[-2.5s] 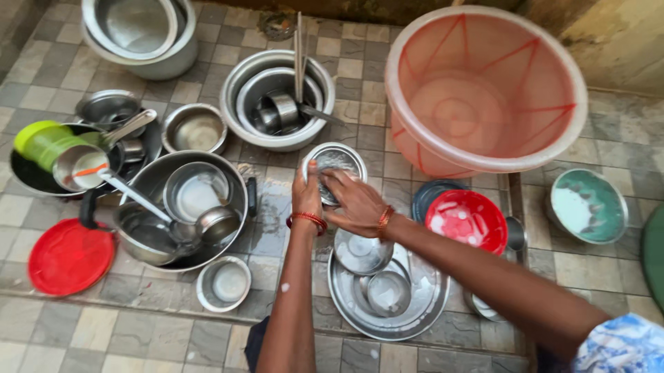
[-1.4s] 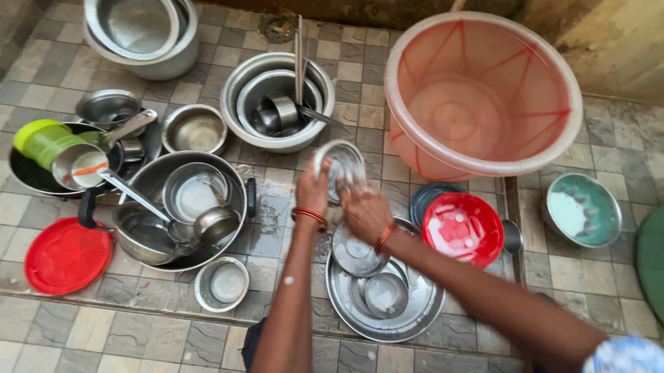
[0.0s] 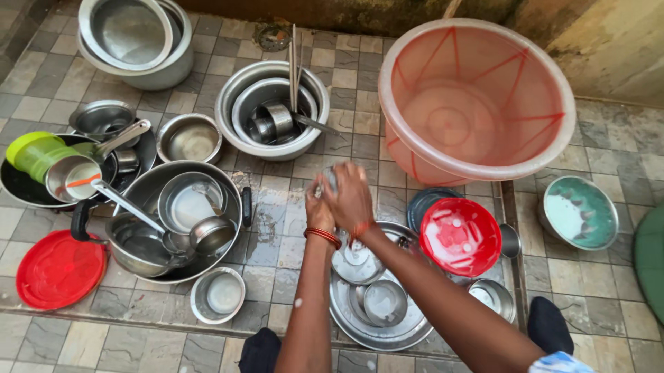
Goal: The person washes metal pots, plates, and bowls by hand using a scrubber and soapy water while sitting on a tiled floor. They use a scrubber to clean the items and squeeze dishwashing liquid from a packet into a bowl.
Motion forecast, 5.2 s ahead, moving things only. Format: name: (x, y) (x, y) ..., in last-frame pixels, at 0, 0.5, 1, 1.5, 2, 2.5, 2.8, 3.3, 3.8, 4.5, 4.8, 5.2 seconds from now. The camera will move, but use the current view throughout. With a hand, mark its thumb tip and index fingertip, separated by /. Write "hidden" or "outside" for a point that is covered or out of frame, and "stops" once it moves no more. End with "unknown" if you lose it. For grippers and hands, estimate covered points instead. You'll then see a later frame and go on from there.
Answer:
small ribbed steel bowl: (329, 184) (327, 193) (338, 191) (348, 180) (334, 190) (333, 189) (333, 188) (339, 191) (335, 198) (319, 200) (321, 193) (344, 215)
steel wool scrubber: (331, 178) (332, 175) (334, 171) (345, 153) (330, 176) (328, 184) (323, 171) (333, 172) (321, 183) (318, 186) (318, 189) (318, 193)
left hand: (322, 183)/(320, 177) (314, 183)/(314, 181) (308, 187)/(325, 180) (367, 192)/(362, 183) (350, 198)/(341, 201) (355, 199)/(350, 193) (349, 200)/(344, 196) (353, 206)/(347, 201) (351, 208)/(345, 205) (299, 187)/(318, 191) (290, 192)/(315, 191) (315, 189)/(327, 194)
right hand: (333, 175)/(342, 166) (333, 178)/(334, 167) (329, 180)/(323, 165) (345, 155)/(345, 149) (339, 163)/(336, 165) (339, 160)/(337, 154) (337, 176)/(332, 165) (335, 181)/(335, 176) (323, 182)/(318, 177) (322, 174)/(314, 165) (320, 185)/(318, 166) (328, 178)/(334, 172)

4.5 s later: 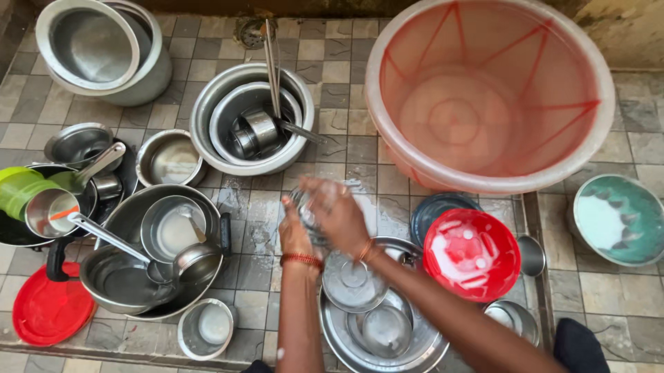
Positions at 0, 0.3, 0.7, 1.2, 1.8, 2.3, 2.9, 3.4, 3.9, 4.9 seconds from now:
small ribbed steel bowl: (310, 216) (312, 208) (339, 231) (316, 220) (352, 203) (394, 221) (387, 205) stops
steel wool scrubber: (308, 201) (309, 203) (311, 206) (313, 208) hidden hidden (404, 245) (577, 210) (384, 192) (336, 210)
steel tumbler: (244, 140) (244, 140) (244, 140) (244, 140) (244, 140) (241, 140) (207, 119) (273, 168) (311, 206) (321, 214)
left hand: (290, 200)/(313, 201) (279, 208)/(310, 202) (307, 201)/(324, 203) (292, 192)/(300, 188) (335, 198)/(347, 207) (238, 143)/(234, 145) (181, 105)/(213, 107) (276, 155)/(247, 139) (296, 183)/(297, 177) (307, 166)/(316, 170)
right hand: (311, 188)/(302, 177) (311, 199)/(307, 178) (322, 186)/(330, 177) (324, 185)/(311, 192) (342, 240)/(339, 199) (368, 249)/(381, 227) (412, 223)/(421, 238) (585, 224)/(582, 206) (398, 212)/(400, 192) (348, 242)/(326, 220)

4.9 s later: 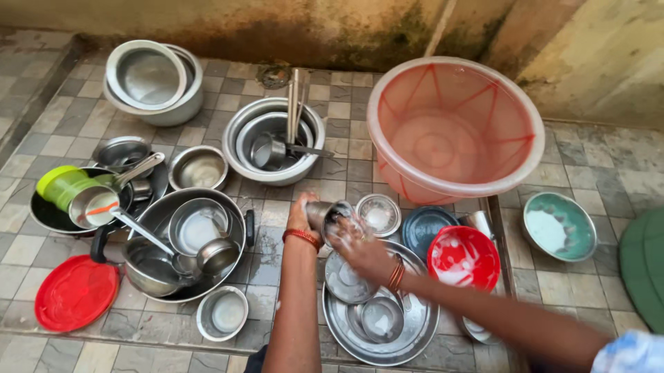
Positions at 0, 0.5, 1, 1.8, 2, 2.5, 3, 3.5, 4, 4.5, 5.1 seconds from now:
steel wool scrubber: (338, 219) hidden hidden hidden hidden (325, 234) (343, 207) hidden hidden hidden (348, 228)
steel tumbler: (328, 218) (356, 211) (333, 178) (308, 205) (314, 214) (318, 215) (335, 201) (324, 232) (333, 209) (338, 220) (338, 219)
left hand: (315, 184)/(322, 187) (353, 174)/(354, 181) (313, 149)/(317, 149) (291, 175)/(294, 170) (298, 187)/(297, 182) (310, 196)/(309, 195) (316, 187)/(322, 190) (316, 205)/(321, 206) (314, 184)/(317, 184) (323, 197)/(320, 193) (322, 197)/(329, 193)
right hand: (347, 246)/(330, 226) (353, 222)/(354, 220) (318, 187)/(305, 181) (302, 236)/(306, 208) (316, 247)/(308, 229) (328, 247)/(328, 220) (328, 238)/(329, 222) (333, 258)/(334, 255) (326, 226)/(319, 214) (326, 237)/(319, 226) (336, 246)/(331, 228)

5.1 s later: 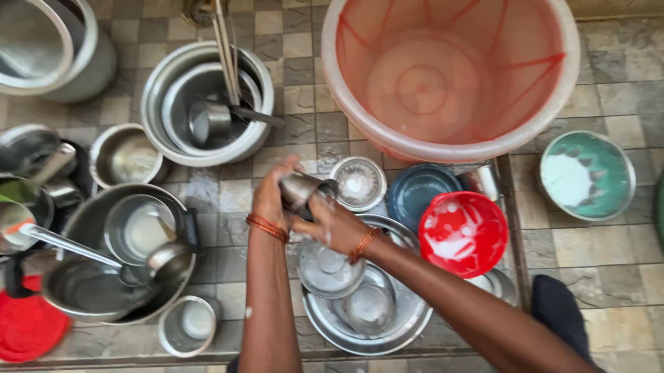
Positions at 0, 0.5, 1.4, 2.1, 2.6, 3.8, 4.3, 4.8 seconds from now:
steel wool scrubber: (325, 197) (323, 174) (301, 187) (280, 169) (290, 182) (282, 163) (295, 164) (306, 165)
steel tumbler: (306, 193) (297, 200) hidden (274, 177) (276, 185) (272, 170) (278, 183) (304, 172)
left hand: (285, 166)/(295, 159) (266, 178)/(273, 191) (271, 157)/(288, 184) (250, 148)/(256, 157) (249, 151)/(250, 149) (247, 144)/(267, 140) (253, 147)/(264, 150) (276, 161)/(286, 197)
right hand: (312, 219)/(304, 199) (320, 158)/(330, 157) (301, 194)/(293, 169) (284, 179)/(280, 152) (291, 185)/(292, 161) (287, 170)/(279, 140) (276, 184)/(286, 170) (319, 147)/(311, 143)

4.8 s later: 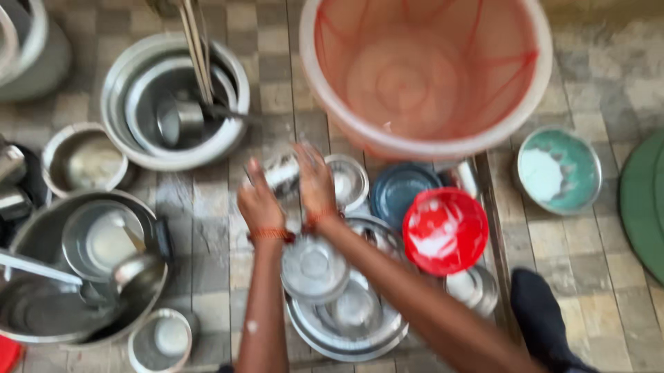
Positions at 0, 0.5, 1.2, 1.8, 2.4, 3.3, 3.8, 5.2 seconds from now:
steel wool scrubber: (285, 166) (295, 167) (284, 197) (356, 190) (353, 203) (322, 179) (328, 179) (231, 188)
steel tumbler: (282, 174) (262, 180) (271, 195) (320, 174) (322, 157) (326, 119) hidden (332, 184)
small round steel cup: (139, 275) (139, 275) (139, 275) (139, 275) (139, 275) (139, 275) (139, 275) (158, 258)
left hand: (252, 163)/(264, 200) (242, 169)/(239, 165) (272, 180)/(271, 178) (314, 150)/(304, 153) (378, 81)/(371, 78) (342, 124)/(333, 122) (356, 127)/(345, 130) (179, 244)/(146, 258)
right hand: (298, 148)/(289, 143) (290, 159)/(300, 171) (285, 216)/(286, 216) (342, 211)/(347, 178) (352, 164)/(334, 175) (315, 183)/(303, 166) (338, 158)/(321, 158) (219, 189)/(224, 178)

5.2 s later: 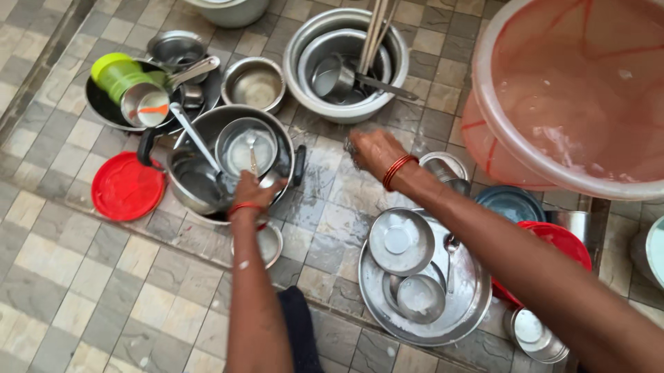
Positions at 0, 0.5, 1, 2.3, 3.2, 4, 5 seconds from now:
steel wool scrubber: (355, 151) (384, 156) outside (483, 195) (395, 142) (391, 189) (542, 234)
small round steel cup: (270, 184) (262, 180) (250, 181) (486, 207) (399, 154) (396, 188) (601, 267)
left hand: (284, 182)/(254, 182) (284, 177)/(251, 167) (261, 179)/(233, 180) (445, 180)/(468, 186) (391, 118)/(406, 116) (378, 158)/(393, 160) (549, 214)/(558, 211)
right hand: (347, 147)/(352, 141) (388, 153)/(385, 143) outside/(657, 228) (504, 198)/(513, 187) (401, 158)/(401, 137) (397, 215)/(405, 198) outside

